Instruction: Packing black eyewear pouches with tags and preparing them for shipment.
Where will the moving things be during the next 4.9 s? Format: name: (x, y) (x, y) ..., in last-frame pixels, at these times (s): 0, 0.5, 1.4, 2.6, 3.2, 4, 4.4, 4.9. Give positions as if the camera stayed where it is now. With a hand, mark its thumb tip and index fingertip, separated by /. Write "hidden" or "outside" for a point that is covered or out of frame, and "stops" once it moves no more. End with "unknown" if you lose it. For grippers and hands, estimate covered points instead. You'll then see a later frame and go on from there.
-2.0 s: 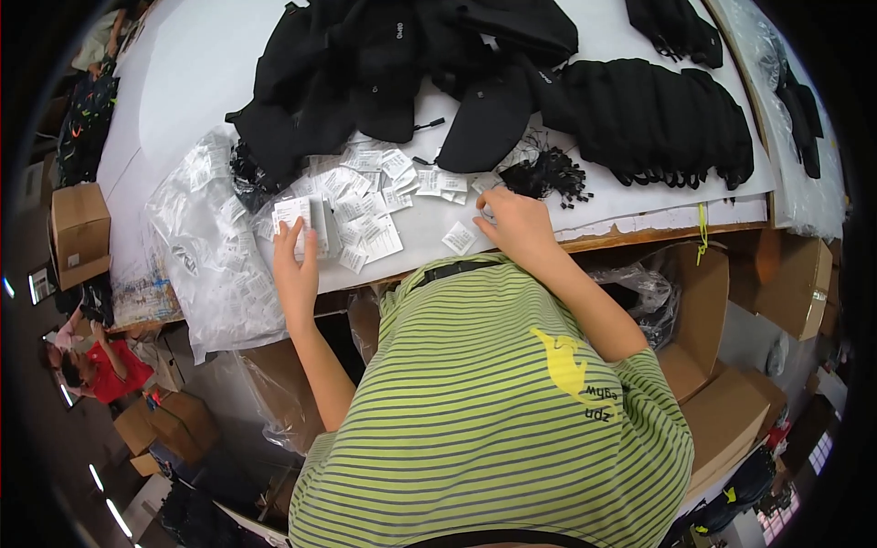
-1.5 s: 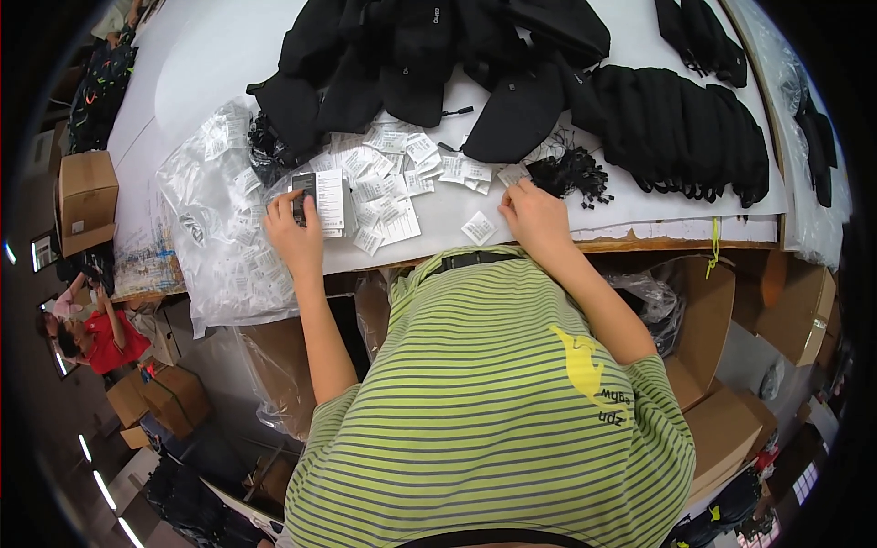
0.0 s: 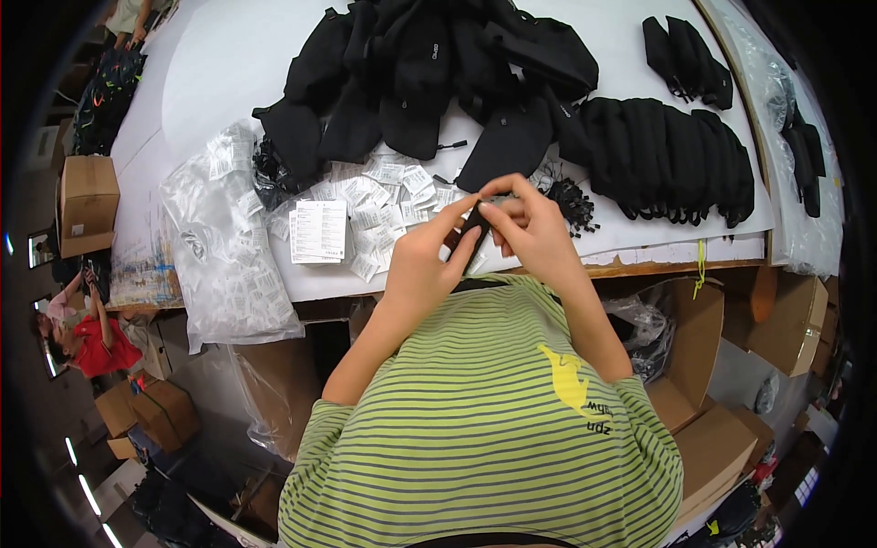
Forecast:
black zippered eyewear pouch: (537, 56) (537, 56) (492, 134) (474, 155) (478, 156) (469, 153) (474, 153) (478, 156)
black and white hang tag: (469, 233) (493, 277) hidden hidden (498, 229) (488, 231) (489, 234) (508, 238)
black tag string: (489, 201) (488, 221) (484, 193) (465, 220) (476, 202) (476, 200) (478, 211) (489, 218)
left hand: (469, 232)/(473, 202) (474, 218)/(474, 217) (467, 193)/(479, 183) (452, 217)/(457, 217) (439, 211)/(448, 213) (463, 202)/(465, 204) (471, 208)/(463, 208) (487, 218)/(484, 223)
right hand: (484, 210)/(489, 211) (493, 227)/(493, 239) (490, 198)/(490, 192) (476, 227)/(483, 213) (486, 207)/(493, 194) (491, 200)/(482, 196) (487, 207)/(485, 209) (502, 207)/(495, 214)

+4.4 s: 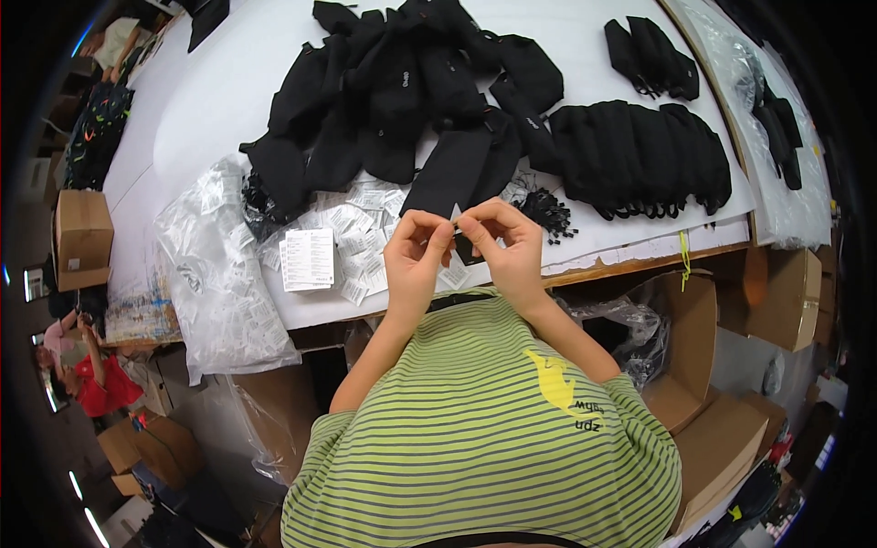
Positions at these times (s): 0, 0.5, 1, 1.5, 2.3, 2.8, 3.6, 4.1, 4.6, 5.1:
black zippered eyewear pouch: (448, 174) (455, 175) (447, 226) (438, 218) (441, 278) (402, 293) (445, 300) (434, 270) (448, 275) (451, 252)
black and white hang tag: (467, 248) (486, 250) (510, 262) (513, 263) (518, 265) (538, 248) (530, 158) (509, 161) hidden hidden
black tag string: (455, 227) (467, 233) hidden hidden hidden hidden (534, 218) (520, 208) hidden hidden
small white desiccant packet: hidden hidden hidden hidden hidden hidden hidden hidden (400, 232) (410, 192)
left hand: (448, 225)/(441, 226) (464, 233)/(463, 238) (524, 313)/(522, 309) (415, 242)/(421, 230) (408, 289)/(402, 275) (385, 313)/(378, 307) (424, 333)/(414, 320) (416, 297)/(407, 279) (425, 256)/(422, 243) (402, 202)/(398, 196)
right hand: (463, 222)/(461, 225) (477, 222)/(472, 229) (482, 222)/(478, 228) (481, 231)/(490, 225) (497, 279)/(478, 253) (524, 267)/(530, 238) (536, 148)/(526, 172) (507, 172)/(526, 198) (477, 297)/(492, 279) (488, 277)/(495, 262)

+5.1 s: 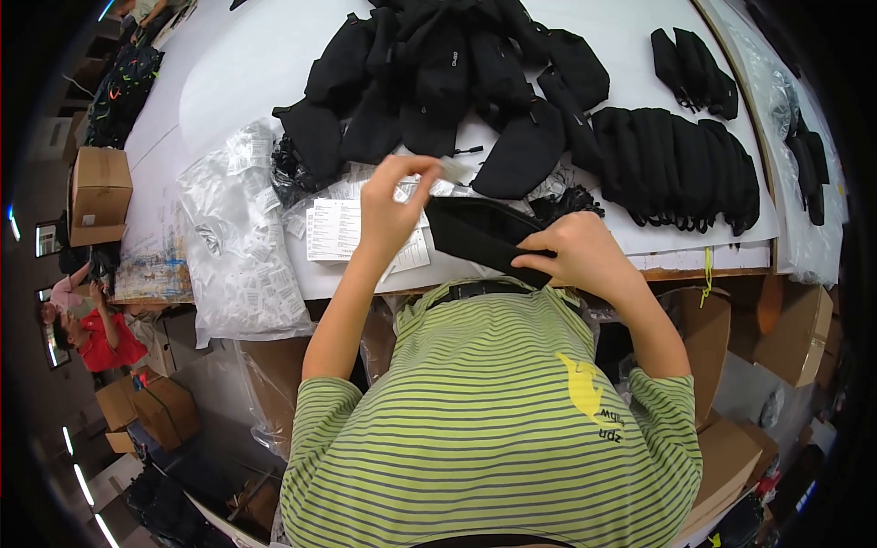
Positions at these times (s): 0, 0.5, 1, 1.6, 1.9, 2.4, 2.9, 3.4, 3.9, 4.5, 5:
black zippered eyewear pouch: (486, 237) (411, 184) (492, 223) (483, 221) (485, 221) (482, 217) (465, 216) (429, 180) (460, 195) (425, 186) (421, 175)
left hand: (442, 181)/(438, 174) (417, 198)/(420, 173) (492, 235)/(489, 205) (483, 227)/(487, 203) (491, 231)/(492, 206) (489, 226)/(490, 203) (458, 214)/(481, 205) (412, 168)/(442, 172) (448, 195)/(472, 182) (408, 166)/(435, 173) (411, 163)/(434, 160)
right hand: (521, 267)/(529, 252) (492, 219)/(494, 206) (531, 161)/(516, 149) (538, 149)/(545, 121) (541, 155)/(541, 138) (538, 160)/(545, 151) (524, 195)/(528, 186) (482, 280)/(483, 272) (514, 167)/(516, 164) (466, 262)/(470, 254) (480, 242)/(484, 217)

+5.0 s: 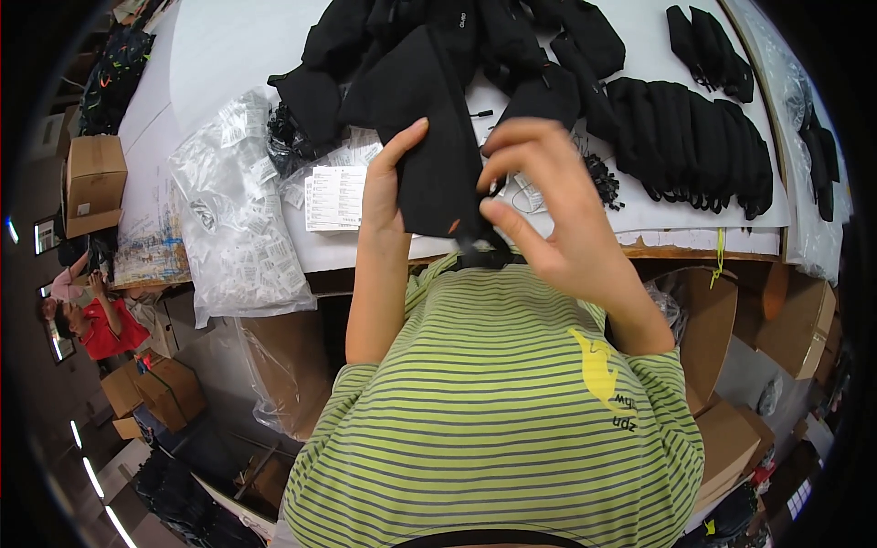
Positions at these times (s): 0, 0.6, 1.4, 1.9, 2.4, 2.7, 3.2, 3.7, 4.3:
black zippered eyewear pouch: (429, 137) (517, 120) (560, 252) (551, 248) (549, 251) (553, 257) (574, 261) (620, 226) (653, 181)
left hand: (419, 124)/(443, 122) (450, 196)/(443, 139) (455, 260)/(455, 255) (450, 256)/(457, 246) (447, 255)/(453, 247) (443, 250)/(448, 245) (450, 241)/(449, 241) (466, 220)/(470, 205) (463, 178)/(474, 150)
right hand: (495, 209)/(501, 181) (560, 193)/(550, 147) (600, 210)/(609, 173) (667, 154)/(690, 137) (725, 156)/(745, 155) (735, 157)/(746, 159) (747, 166)/(749, 173) (605, 225)/(593, 168) (637, 212)/(641, 180)

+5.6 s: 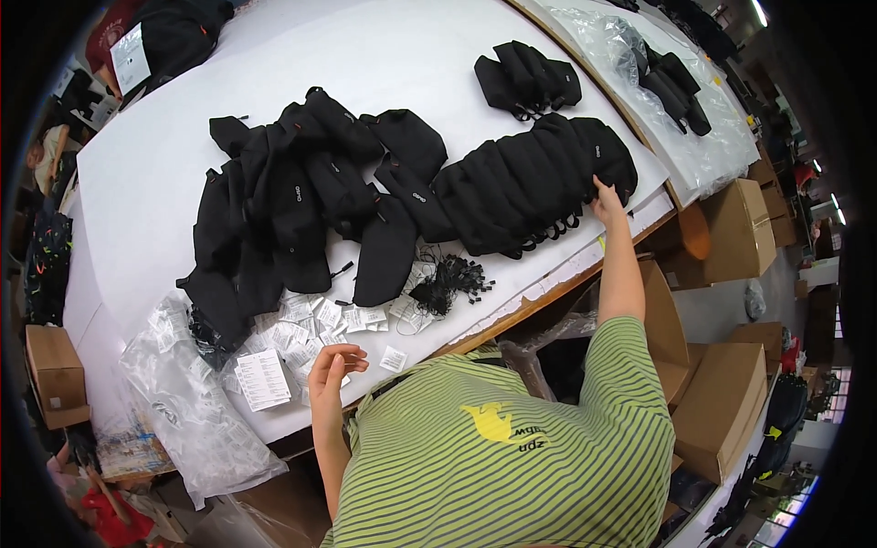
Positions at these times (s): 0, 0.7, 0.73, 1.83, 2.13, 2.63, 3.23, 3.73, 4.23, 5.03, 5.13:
black zippered eyewear pouch: (340, 185) (340, 185) (340, 185) (340, 185) (340, 185) (340, 185) (340, 185) (341, 183) (342, 265) (335, 282) (335, 282)
black and white hang tag: (262, 379) (262, 373) (262, 373) (328, 358) (329, 359) (354, 387) (360, 332) (420, 313) (401, 322) (368, 339) (369, 340)
black tag string: hidden hidden hidden (357, 329) (358, 326) (363, 344) (364, 311) (403, 291) (374, 305) (356, 321) (359, 323)
left hand: (339, 355)/(354, 350) (279, 378)/(240, 371) (280, 379)/(240, 372) (353, 348)/(339, 332) (350, 346)/(342, 330) (352, 343)/(361, 344) (351, 297)/(354, 296) (357, 236)/(347, 235) (357, 312)/(362, 301) (347, 329)/(350, 324) (352, 329)/(356, 327)
right hand: (594, 172)/(602, 172) (460, 248)/(465, 246) (443, 260)/(449, 257) (363, 329)/(369, 334) (362, 331)/(369, 333) (369, 350)/(375, 342) (375, 316)/(380, 318) (400, 291)/(401, 290) (375, 313)/(373, 304) stops

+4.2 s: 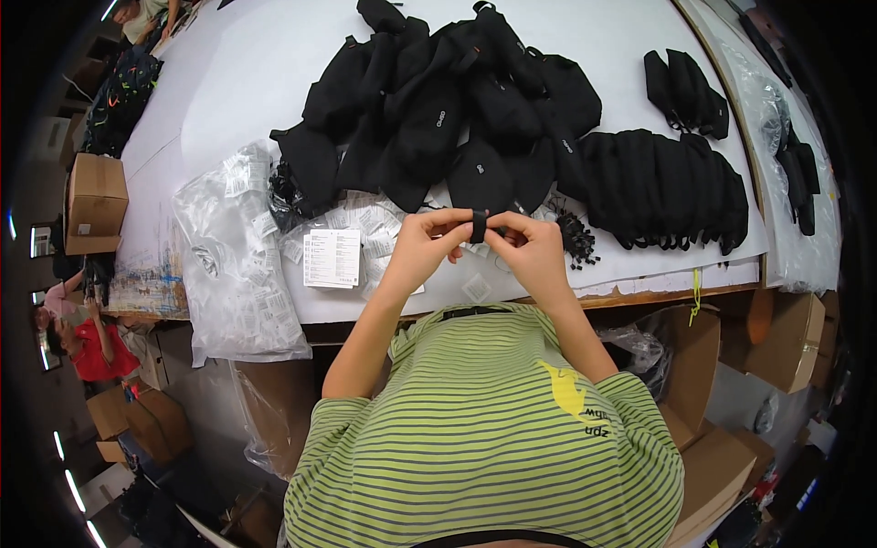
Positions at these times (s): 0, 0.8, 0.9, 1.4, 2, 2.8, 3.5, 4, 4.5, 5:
black zippered eyewear pouch: (480, 174) (479, 185) (478, 185) (479, 189) (478, 200) (508, 218) (489, 270) (459, 315) (456, 312) (464, 334)
black and white hang tag: (525, 254) (492, 257) (492, 258) (491, 262) (496, 287) (529, 307) (558, 327) (545, 315) (522, 305) (554, 288)
left hand: (471, 227)/(477, 219) (464, 239)/(467, 235) (469, 241)/(471, 241) (477, 251)/(474, 254) (503, 293)/(497, 285) (475, 245)/(478, 219) (462, 275)/(467, 258) (439, 339)/(444, 325) (434, 330)/(452, 304) (436, 350)/(454, 347)
right hand: (487, 236)/(488, 226) (499, 232)/(503, 226) (497, 232)/(499, 231) (491, 236)/(487, 241) (502, 237)/(503, 237) (523, 236)/(524, 195) (527, 276)/(507, 222) (521, 341)/(524, 260) (504, 326)/(503, 289) (557, 277)/(552, 263)

